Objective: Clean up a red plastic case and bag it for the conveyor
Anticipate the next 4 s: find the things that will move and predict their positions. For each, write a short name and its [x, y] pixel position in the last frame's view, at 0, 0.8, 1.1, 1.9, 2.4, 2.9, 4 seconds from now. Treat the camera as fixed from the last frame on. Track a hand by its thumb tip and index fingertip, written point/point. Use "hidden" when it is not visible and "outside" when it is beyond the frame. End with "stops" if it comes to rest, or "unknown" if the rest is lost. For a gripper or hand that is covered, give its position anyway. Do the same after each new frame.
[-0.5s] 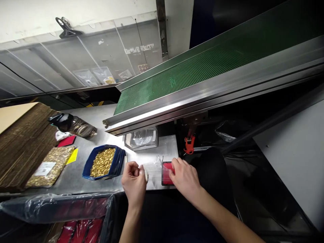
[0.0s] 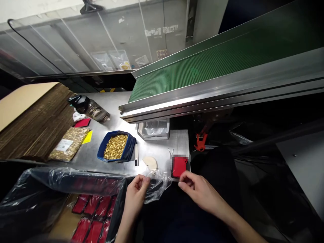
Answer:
red plastic case: [180, 167] [189, 171] [184, 185] [193, 173] [186, 182] [189, 185] [181, 202]
clear plastic bag: [157, 185] [168, 176] [176, 170] [187, 169] [178, 177] [185, 181] [181, 200]
left hand: [150, 177]/[147, 185] [164, 171]/[158, 178] [170, 169]/[166, 175] [186, 181]/[188, 181] [176, 175]/[174, 185] [173, 180]/[169, 192] [180, 203]/[184, 214]
right hand: [177, 187]/[177, 184] [196, 182]/[194, 182] [194, 196]/[191, 196] [195, 181]/[196, 182] [184, 199]/[184, 183] [204, 191]/[194, 187] [188, 200]/[182, 207]

